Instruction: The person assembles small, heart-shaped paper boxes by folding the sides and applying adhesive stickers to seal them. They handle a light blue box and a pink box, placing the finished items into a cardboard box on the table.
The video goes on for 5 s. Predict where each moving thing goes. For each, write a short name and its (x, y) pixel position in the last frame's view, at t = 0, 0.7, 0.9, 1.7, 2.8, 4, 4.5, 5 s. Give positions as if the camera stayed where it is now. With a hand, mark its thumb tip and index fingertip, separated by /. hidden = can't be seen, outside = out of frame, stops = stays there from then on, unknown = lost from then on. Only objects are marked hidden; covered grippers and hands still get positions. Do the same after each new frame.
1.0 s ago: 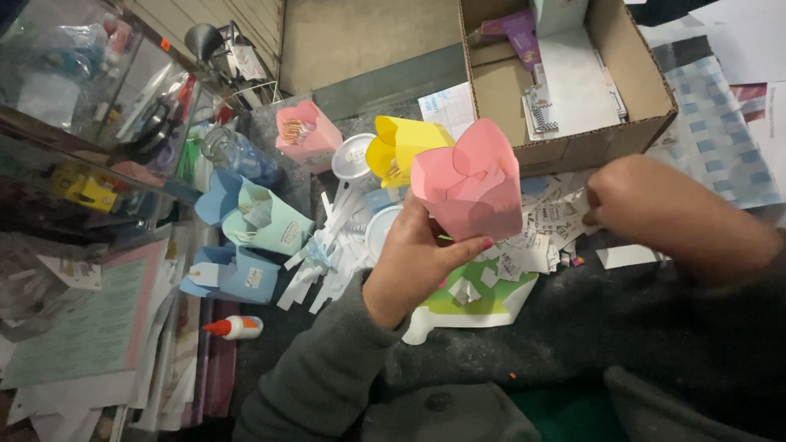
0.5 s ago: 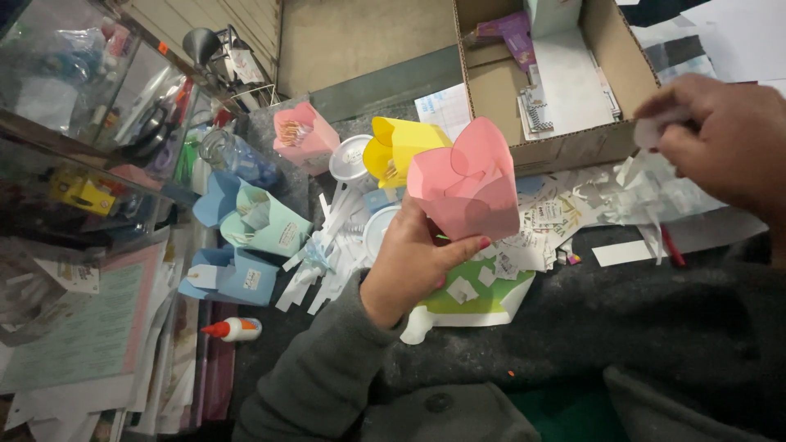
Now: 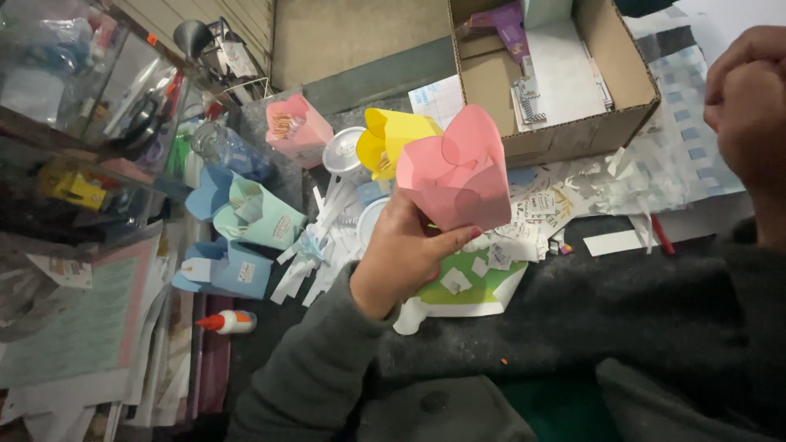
pink heart-shaped paper box: (457, 172) (459, 192) (460, 193) (460, 199) (454, 195) (457, 190) (444, 186) (445, 182)
left hand: (474, 235)/(457, 185) (473, 248)/(445, 180) (473, 247)/(444, 190) (474, 243)/(439, 201) (471, 239)/(438, 198) (470, 239)/(442, 196) (456, 234)/(422, 194) (455, 232)/(419, 195)
right hand: (717, 80)/(710, 113) (658, 138)/(645, 154) (645, 152)/(642, 145) (516, 277)/(515, 250) (608, 187)/(588, 198) (594, 196)/(592, 184) (552, 209)/(551, 201) (524, 241)/(518, 227)

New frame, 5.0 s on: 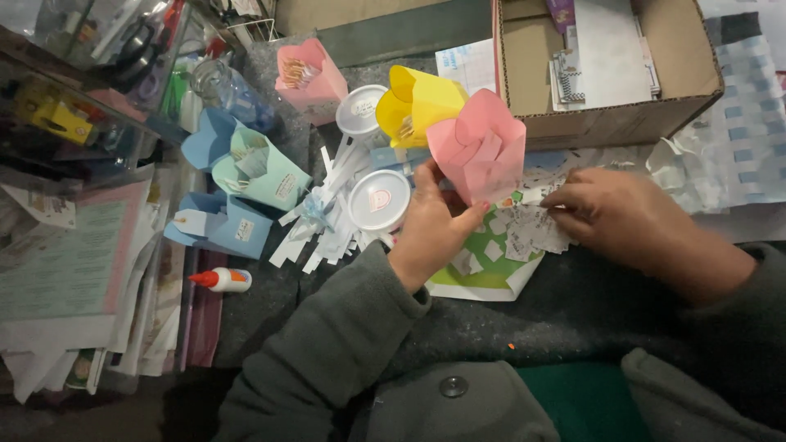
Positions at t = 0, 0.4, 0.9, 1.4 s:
pink heart-shaped paper box: (480, 150) (488, 153) (493, 159) (488, 171)
right hand: (557, 222)/(551, 207) (539, 228)/(546, 214) (535, 239)/(526, 220) (542, 236)/(530, 214)

